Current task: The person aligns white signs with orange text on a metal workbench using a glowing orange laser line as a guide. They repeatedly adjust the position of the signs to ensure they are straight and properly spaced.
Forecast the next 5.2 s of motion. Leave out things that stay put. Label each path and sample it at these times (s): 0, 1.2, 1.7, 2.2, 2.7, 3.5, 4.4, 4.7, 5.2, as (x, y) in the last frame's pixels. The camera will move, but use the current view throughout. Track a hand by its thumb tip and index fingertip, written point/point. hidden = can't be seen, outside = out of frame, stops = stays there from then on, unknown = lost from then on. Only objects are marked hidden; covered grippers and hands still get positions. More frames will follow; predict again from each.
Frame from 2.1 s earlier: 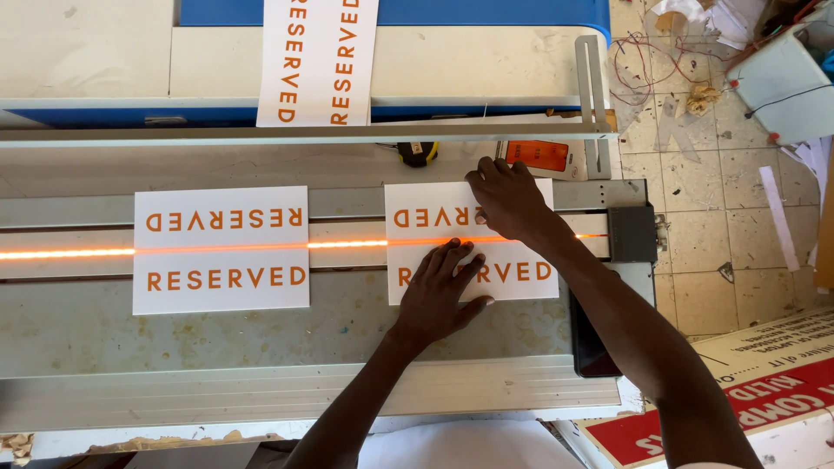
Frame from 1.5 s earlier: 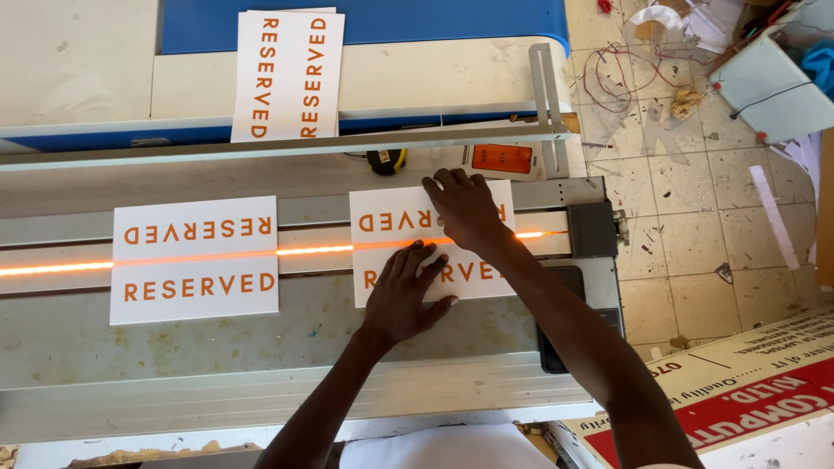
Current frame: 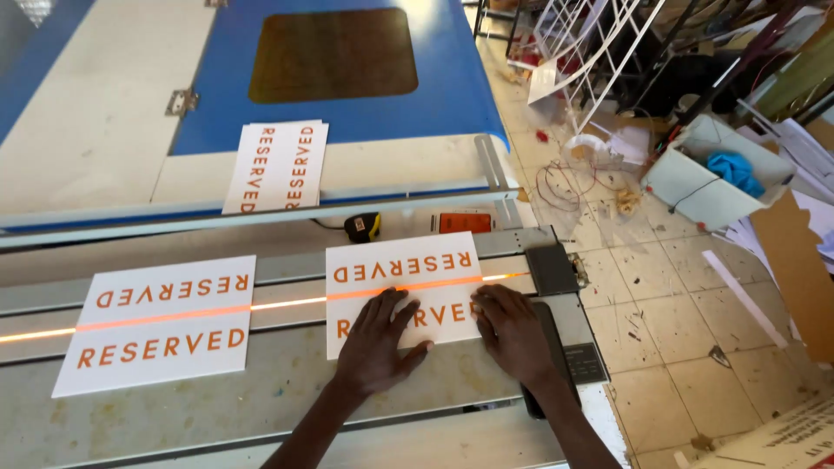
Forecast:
left hand: (430, 343)/(416, 306) (437, 345)/(427, 308) (431, 339)/(417, 307) (420, 337)/(413, 315) (417, 337)/(412, 319) (419, 331)/(413, 316) (317, 309)/(318, 316) (329, 310)/(327, 306) (333, 311)/(329, 299)
right hand: (477, 314)/(472, 302) (500, 338)/(496, 290) (474, 324)/(469, 290) (476, 308)/(474, 286) (479, 301)/(476, 285) (482, 300)/(489, 275) (494, 292)/(486, 277) stops

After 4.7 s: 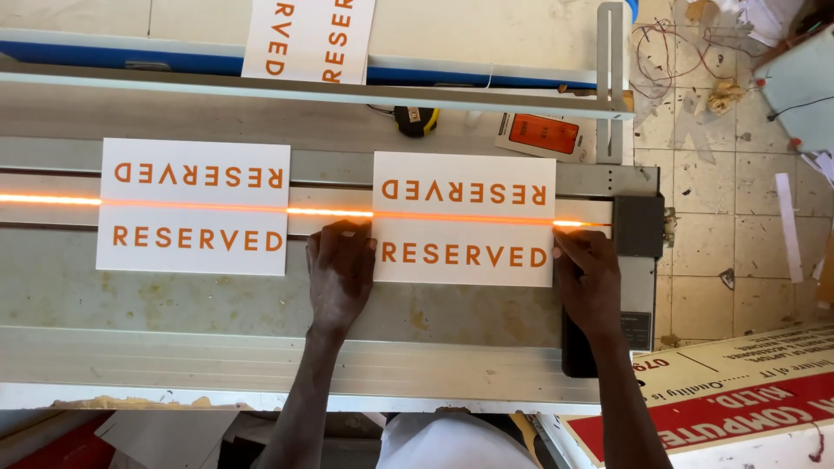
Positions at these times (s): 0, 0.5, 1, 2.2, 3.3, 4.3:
white RESERVED sign with orange text: (464, 218) (464, 220) (471, 221) (587, 96) hidden hidden
left hand: (373, 241)/(371, 234) (376, 240)/(373, 224) (380, 239)/(374, 234) (792, 70)/(774, 40) outside outside
right hand: (559, 248)/(555, 231) (557, 251)/(556, 233) (612, 256)/(604, 234) (755, 79)/(771, 81) outside outside

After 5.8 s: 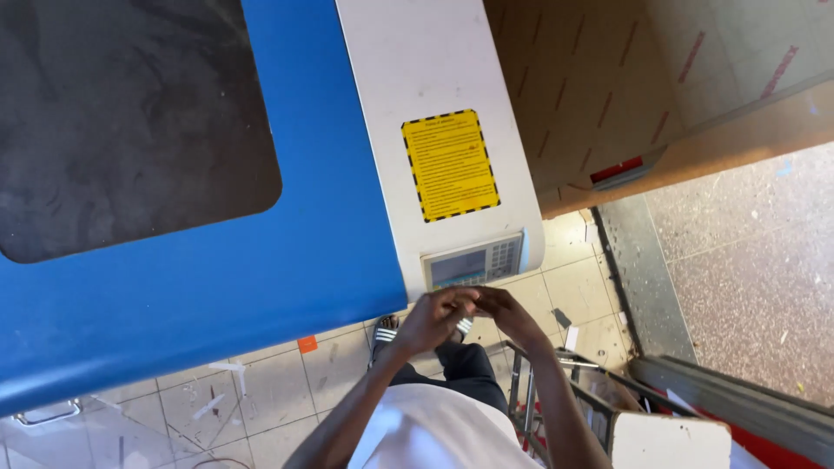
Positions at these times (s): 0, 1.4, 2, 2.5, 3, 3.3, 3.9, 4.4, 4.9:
right hand: (471, 291)/(456, 285) outside outside outside outside outside outside outside outside

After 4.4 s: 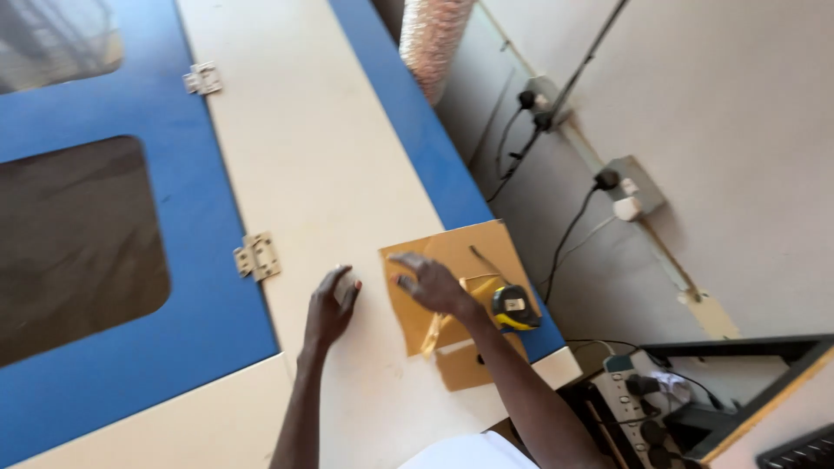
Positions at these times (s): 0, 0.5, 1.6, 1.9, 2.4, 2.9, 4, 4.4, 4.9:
left hand: (357, 281)/(351, 267) (279, 431)/(279, 409) outside outside outside outside outside outside outside
right hand: (393, 277)/(389, 259) (313, 392)/(303, 377) outside outside outside outside outside outside outside

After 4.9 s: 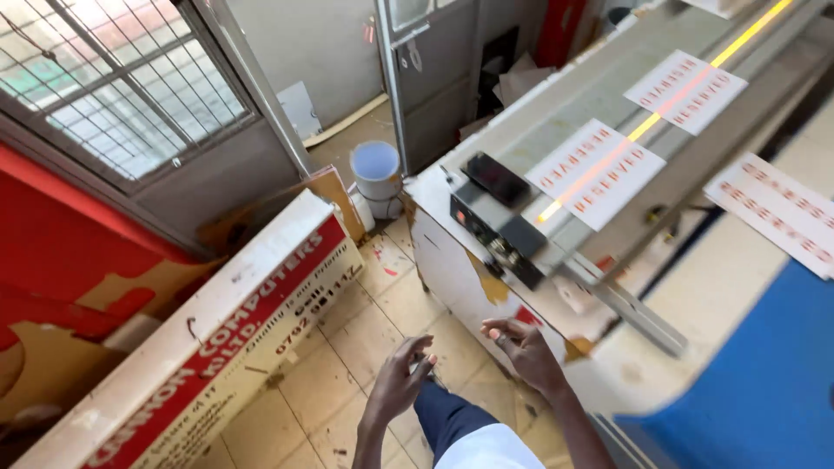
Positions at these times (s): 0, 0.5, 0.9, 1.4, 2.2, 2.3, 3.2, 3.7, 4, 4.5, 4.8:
left hand: (435, 356)/(435, 339) (413, 149)/(423, 141) (430, 101)/(441, 105) (460, 51)/(472, 65) (533, 56)/(538, 65) (551, 29)/(559, 45) (610, 36)/(608, 58) (626, 34)/(623, 41) (618, 88)/(622, 93) (625, 112)/(629, 116) (626, 116)/(632, 120)
right hand: (491, 331)/(481, 325) (418, 125)/(414, 117) (453, 91)/(449, 84) (483, 85)/(484, 93) (522, 1)/(555, 1) outside outside (556, 85)/(569, 84) (545, 141)/(555, 142) (555, 171)/(559, 178) (556, 177)/(561, 183)

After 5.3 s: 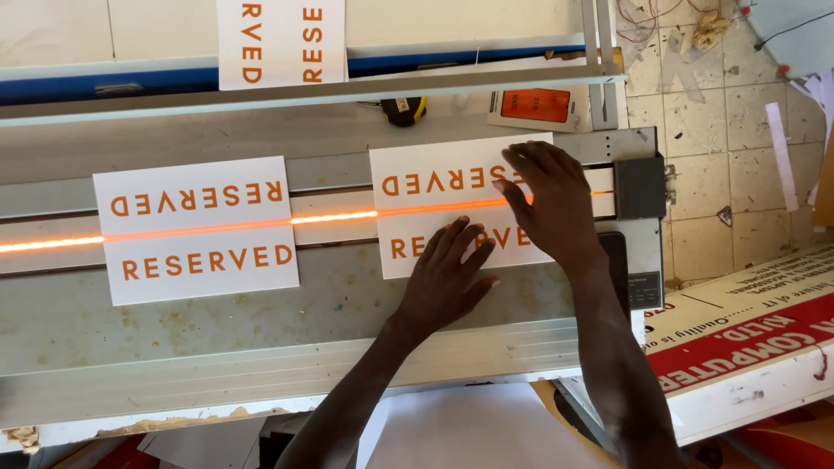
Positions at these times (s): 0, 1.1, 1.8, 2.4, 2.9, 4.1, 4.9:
left hand: (497, 278)/(492, 243) (491, 265)/(491, 238) (494, 268)/(492, 240) (498, 270)/(494, 242) (498, 275)/(494, 245) (480, 271)/(472, 235) (477, 264)/(463, 225)
right hand: (499, 181)/(504, 154) (473, 187)/(459, 141) (470, 187)/(458, 143) (470, 189)/(462, 141) (467, 188)/(452, 140) (456, 193)/(445, 140) (461, 256)/(465, 207)

